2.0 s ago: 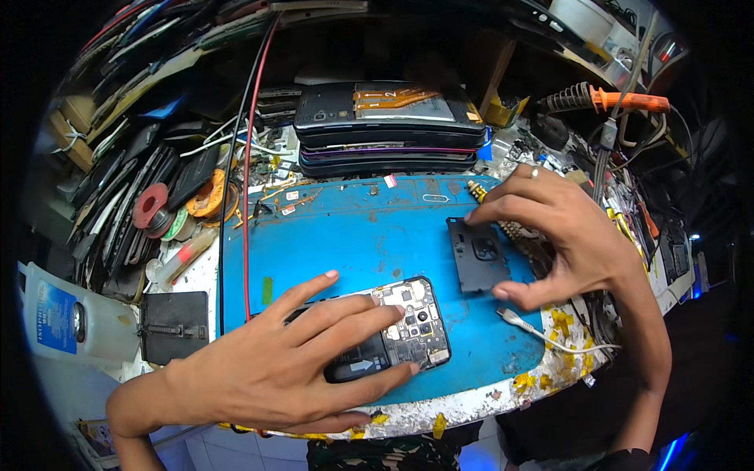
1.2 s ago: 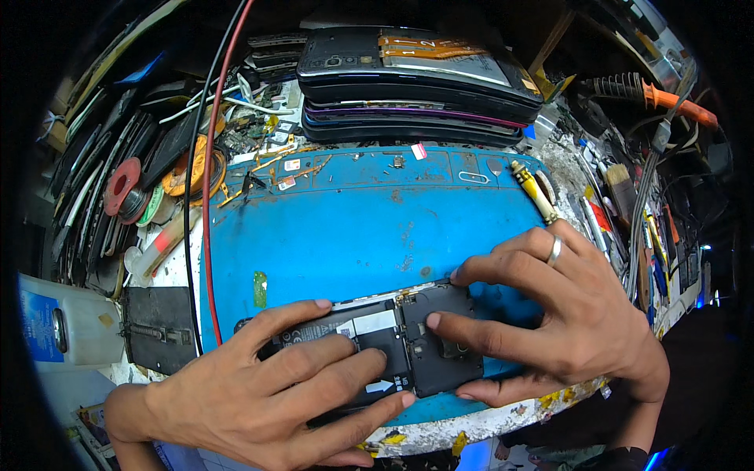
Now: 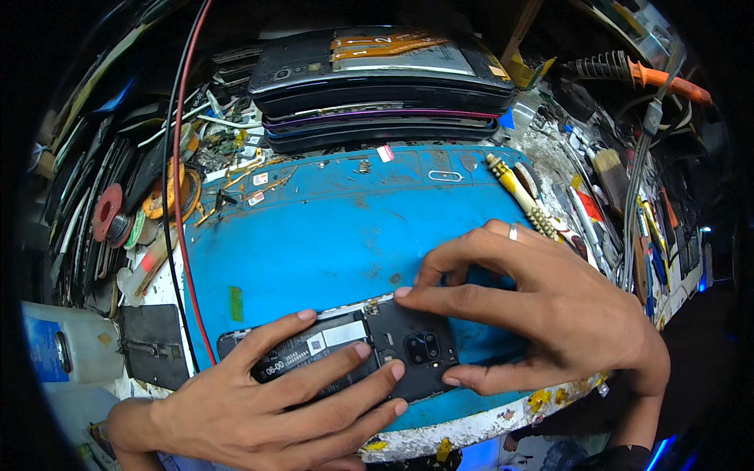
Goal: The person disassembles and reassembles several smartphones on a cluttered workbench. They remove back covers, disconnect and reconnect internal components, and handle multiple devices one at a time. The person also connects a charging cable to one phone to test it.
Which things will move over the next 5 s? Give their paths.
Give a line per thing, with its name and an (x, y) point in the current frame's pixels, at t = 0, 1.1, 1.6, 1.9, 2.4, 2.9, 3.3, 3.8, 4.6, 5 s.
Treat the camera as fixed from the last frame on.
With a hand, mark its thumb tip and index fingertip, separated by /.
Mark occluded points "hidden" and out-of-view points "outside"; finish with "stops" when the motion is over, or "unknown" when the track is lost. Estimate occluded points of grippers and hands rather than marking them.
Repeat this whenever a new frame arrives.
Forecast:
black camera cover plate: (412, 347) (416, 349) (412, 345) (412, 344) (411, 344) (412, 342) (413, 330) stops
left hand: (355, 466)/(394, 408) outside/(398, 414) (363, 469)/(387, 410) (364, 470)/(396, 405) outside/(394, 407) outside/(402, 400) outside/(403, 405) outside/(398, 401) outside/(388, 400) (364, 469)/(386, 398)
right hand: (456, 379)/(413, 299) (452, 387)/(435, 313) (463, 387)/(439, 330) (476, 365)/(458, 335) (483, 358)/(459, 336) (489, 374)/(473, 361) (502, 405)/(483, 383) (489, 395)/(475, 385) (474, 387)/(448, 388) (468, 388)/(443, 385)

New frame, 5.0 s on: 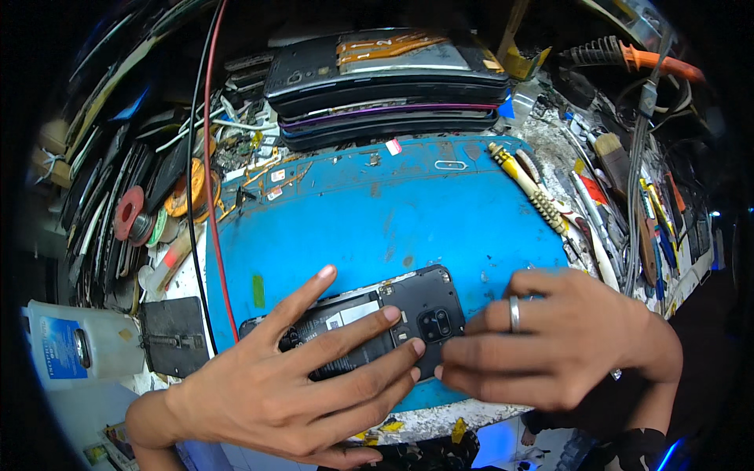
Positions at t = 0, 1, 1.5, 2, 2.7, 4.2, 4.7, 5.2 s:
black camera cover plate: (429, 320) (429, 320) (429, 320) (429, 320) (429, 320) (418, 320) (485, 127) (453, 64)
opened black phone with arrow-marked battery: (359, 334) (361, 340) (364, 342) (360, 339) (362, 332) (369, 338) (420, 129) (405, 56)
black phone with orange-taped battery: (384, 61) (384, 61) (384, 61) (384, 61) (384, 61) (384, 61) (384, 61) (406, 76)
left hand: (380, 453)/(401, 381) outside/(398, 421) (369, 469)/(392, 417) (362, 460)/(394, 397) (377, 435)/(410, 354) (349, 402)/(326, 295) (362, 207)/(353, 60) (382, 87)/(349, 24)
right hand: (480, 368)/(455, 365) (461, 372)/(424, 377) (450, 379)/(426, 390) (450, 381)/(434, 385) (460, 375)/(436, 300) (454, 375)/(441, 318) (527, 199)/(520, 119) (475, 86)/(464, 48)

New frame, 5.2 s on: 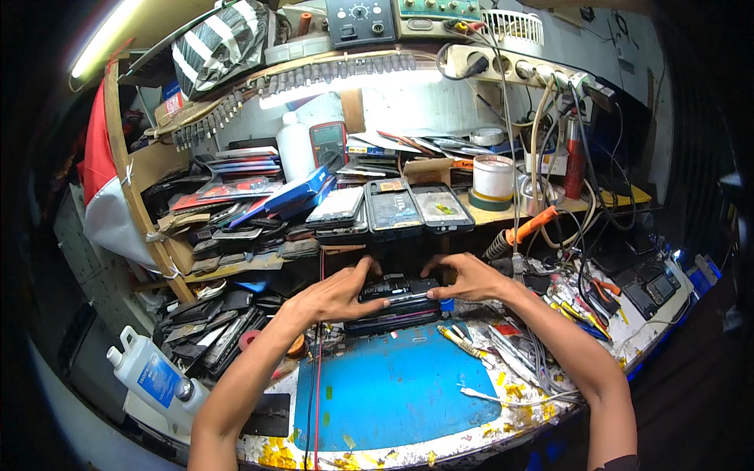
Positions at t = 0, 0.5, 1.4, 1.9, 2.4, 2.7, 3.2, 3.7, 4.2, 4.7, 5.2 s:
black camera cover plate: (422, 286) (422, 288) (421, 289) (414, 399) (388, 417) (387, 420) (393, 411) (397, 414) (395, 412) stops
opened black phone with arrow-marked battery: (397, 288) (398, 291) (395, 293) (383, 403) (356, 418) (357, 419) (364, 413) (365, 415) (362, 413) stops
black phone with orange-taped battery: (398, 298) (399, 301) (396, 309) (385, 429) (360, 394) (362, 395) (363, 440) (370, 393) (366, 391) (357, 435) (361, 436)
translucent blue plastic film: hidden hidden hidden hidden (396, 356) (394, 365) (416, 341) (409, 289) hidden hidden hidden
purple-edged phone with white battery: (394, 318) (394, 318) (394, 318) (394, 318) (394, 318) (394, 318) (394, 318) (394, 318) (394, 318) (394, 318) (389, 301)
left hand: (387, 306)/(371, 271) (383, 319)/(363, 266) (381, 328)/(365, 268) (367, 442)/(349, 377) (338, 450)/(330, 392) (335, 451)/(331, 394) (340, 454)/(346, 389) (345, 454)/(347, 394) (345, 446)/(344, 395) stops
right hand: (429, 298)/(426, 275) (427, 309)/(425, 275) (427, 317)/(425, 276) (428, 427)/(415, 379) (426, 348)/(420, 331) (415, 376)/(400, 361) (422, 347)/(414, 336) (425, 301)/(415, 282) (428, 256)/(411, 240) (427, 257)/(416, 241) (416, 320)/(414, 276)

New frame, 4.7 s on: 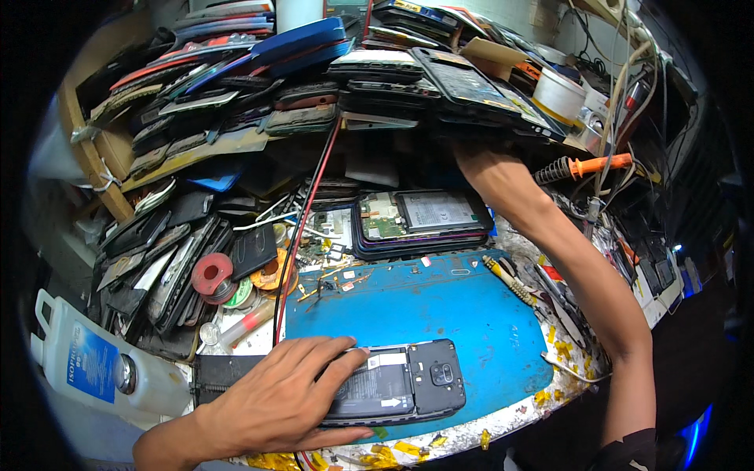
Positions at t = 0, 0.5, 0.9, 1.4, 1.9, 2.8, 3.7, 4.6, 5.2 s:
black camera cover plate: (435, 376) (435, 377) (437, 377) (434, 377) (436, 376) (409, 342) (417, 334) (426, 342) (428, 342)
opened black phone with arrow-marked battery: (389, 382) (391, 382) (390, 382) (388, 383) (392, 383) (375, 369) (387, 357) (394, 361) (397, 362)
black phone with orange-taped battery: (389, 419) (393, 419) (392, 420) (392, 419) (396, 421) (389, 394) (406, 389) (388, 394) (388, 394)
purple-edged phone with white battery: (424, 214) (421, 213) (422, 213) (415, 221) (509, 299) (485, 352) (495, 356) stops
stack of phones topped by a Mi phone: (423, 243) (423, 243) (423, 243) (423, 243) (423, 243) (423, 243) (424, 223) (416, 223) (418, 213)
left hand: (370, 435)/(360, 356) (370, 433)/(362, 358) (363, 434)/(362, 356) (367, 433)/(363, 356) (370, 435)/(360, 355) (363, 426)/(343, 346) (395, 415)/(344, 315) (410, 427)/(363, 315) (404, 431)/(374, 320)
right hand: (463, 163)/(452, 140) (453, 245)/(449, 184) (452, 249)/(440, 182) (448, 258)/(435, 191) (521, 354)/(542, 268) (468, 392)/(510, 313) (460, 251)/(464, 196) (458, 232)/(452, 196) (479, 210)/(461, 183)

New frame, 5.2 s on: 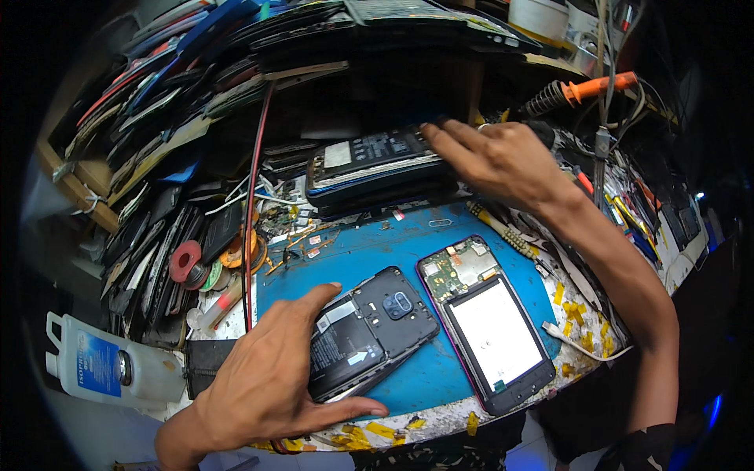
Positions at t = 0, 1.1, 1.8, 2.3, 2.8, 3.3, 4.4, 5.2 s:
black camera cover plate: (395, 310) (369, 286) (316, 270) stops
opened black phone with arrow-marked battery: (362, 334) (338, 311) (289, 295) (281, 299) stops
stack of phones topped by a Mi phone: (379, 162) (513, 362) (516, 363) (344, 369) (340, 360) stops
opened phone with copper shield: hidden (381, 178) (381, 178) (381, 178) (381, 178) (381, 178) (385, 171) (440, 143)
left hand: (376, 411)/(330, 288) (349, 357)/(303, 267) (301, 330)/(263, 268) (323, 439)/(279, 344) (342, 438)/(327, 395) (342, 445)/(308, 383) (343, 440)/(307, 379) (344, 438)/(305, 376)
right hand: (460, 151)/(432, 123) (575, 310)/(571, 303) (578, 313)/(576, 304) (435, 341)/(399, 315) (427, 378)/(389, 301) (429, 214)/(443, 146) (419, 168)/(426, 146) (494, 130)/(478, 132)

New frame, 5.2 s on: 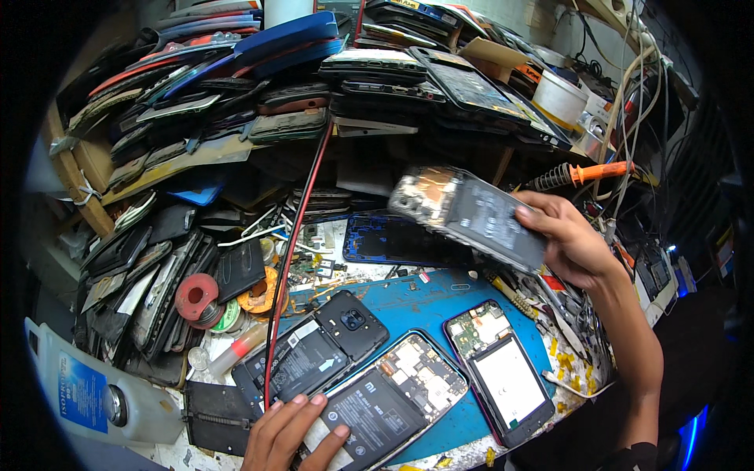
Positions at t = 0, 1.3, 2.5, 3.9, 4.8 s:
opened phone with copper shield: (471, 215) outside outside outside outside
left hand: outside/(344, 427) outside outside outside outside
right hand: (520, 210)/(499, 206) outside outside/(538, 458) outside/(515, 461) outside/(516, 468)

